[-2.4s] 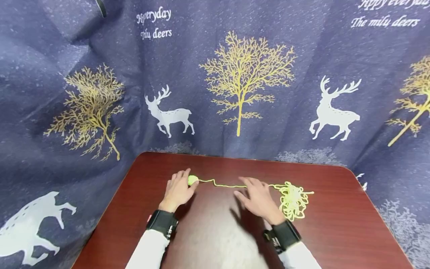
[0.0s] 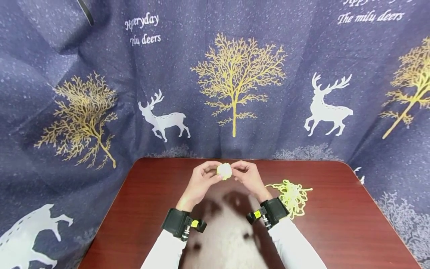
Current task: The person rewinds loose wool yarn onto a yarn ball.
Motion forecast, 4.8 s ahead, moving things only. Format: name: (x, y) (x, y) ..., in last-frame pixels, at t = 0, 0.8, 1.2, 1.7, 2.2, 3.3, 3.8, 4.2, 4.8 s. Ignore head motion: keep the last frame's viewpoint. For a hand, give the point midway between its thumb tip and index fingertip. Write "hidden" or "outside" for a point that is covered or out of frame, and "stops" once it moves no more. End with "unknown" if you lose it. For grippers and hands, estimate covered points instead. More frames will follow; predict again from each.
yellow-green yarn ball: (224, 171) (220, 176) (226, 189) (227, 174) (218, 167) (226, 190) (217, 163) (216, 171) (218, 186)
left hand: (220, 171) (221, 175) (226, 188) (223, 174) (217, 166) (224, 188) (213, 163) (216, 171) (219, 184)
right hand: (229, 170) (236, 176) (244, 166) (238, 174) (230, 184) (236, 165) (225, 187) (227, 188) (240, 174)

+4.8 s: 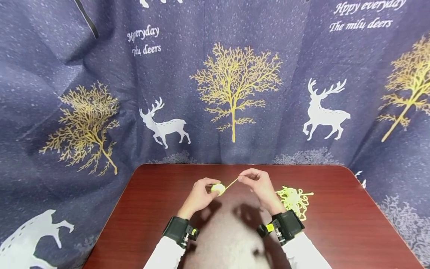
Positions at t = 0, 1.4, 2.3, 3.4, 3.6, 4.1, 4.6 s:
yellow-green yarn ball: (218, 190) (216, 168) (218, 189) (220, 177) (218, 168) (222, 170) (225, 186)
left hand: (219, 188) (212, 169) (218, 189) (216, 177) (214, 168) (222, 168) (225, 184)
right hand: (239, 177) (227, 191) (238, 177) (237, 181) (231, 187) (231, 192) (240, 181)

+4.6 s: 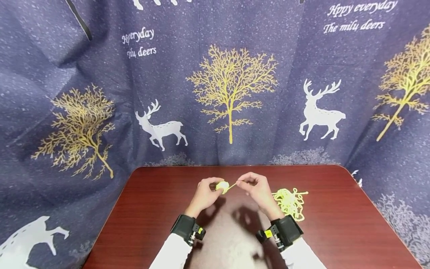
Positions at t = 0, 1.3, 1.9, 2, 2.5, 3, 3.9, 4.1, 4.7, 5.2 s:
yellow-green yarn ball: (222, 188) (220, 175) (221, 186) (222, 189) (227, 205) (228, 193) (218, 176) (218, 181) (223, 199) (231, 200)
loose yellow-green yarn: (290, 203) (285, 206) (284, 206) (285, 206) (286, 206) (285, 205) (282, 209) (280, 208) (268, 212) (270, 212)
left hand: (223, 185) (216, 175) (221, 185) (222, 188) (227, 205) (225, 192) (217, 176) (220, 181) (225, 200) (230, 200)
right hand: (237, 182) (228, 192) (232, 187) (234, 185) (243, 174) (241, 178) (226, 199) (228, 196) (241, 180) (241, 181)

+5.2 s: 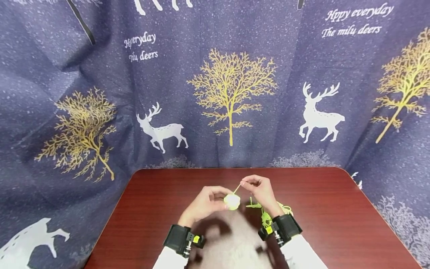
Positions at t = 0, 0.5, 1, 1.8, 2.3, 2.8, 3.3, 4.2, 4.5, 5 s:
yellow-green yarn ball: (232, 202) (223, 178) (220, 184) (219, 205) (230, 209) (228, 188) (224, 183) (228, 211) (233, 212) (226, 189)
left hand: (230, 202) (220, 179) (220, 184) (220, 205) (229, 210) (224, 189) (224, 183) (229, 213) (232, 213) (223, 189)
right hand: (241, 183) (232, 194) (232, 194) (245, 178) (247, 177) (239, 192) (231, 204) (245, 182) (246, 180) (238, 192)

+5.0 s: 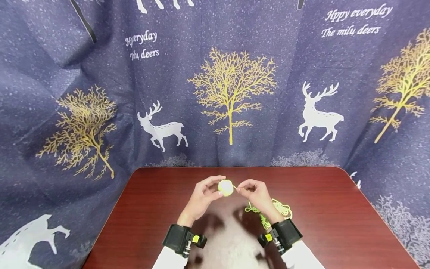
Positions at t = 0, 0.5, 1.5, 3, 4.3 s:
yellow-green yarn ball: (226, 188) (221, 181) (224, 203) (221, 181) (229, 209)
left hand: (223, 188) (220, 181) (225, 204) (222, 180) (230, 209)
right hand: (238, 191) (230, 201) (241, 184) (230, 199) (250, 178)

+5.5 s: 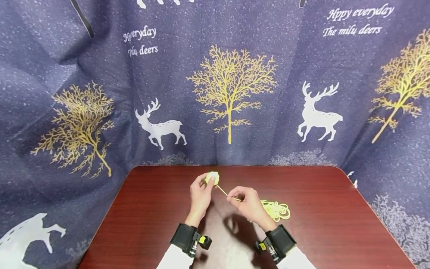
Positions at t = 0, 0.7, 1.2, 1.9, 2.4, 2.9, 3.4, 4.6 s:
yellow-green yarn ball: (212, 179) (215, 192) (223, 210) (225, 190) (218, 180) (220, 192) (224, 200) (222, 186)
loose yellow-green yarn: (273, 210) (268, 213) (264, 213) (273, 212) (275, 210) (276, 214) (267, 215) (276, 211)
left hand: (212, 177) (217, 191) (225, 212) (223, 189) (216, 179) (222, 191) (227, 201) (221, 186)
right hand: (228, 200) (240, 187) (254, 176) (240, 191) (229, 206) (233, 198) (244, 183) (226, 199)

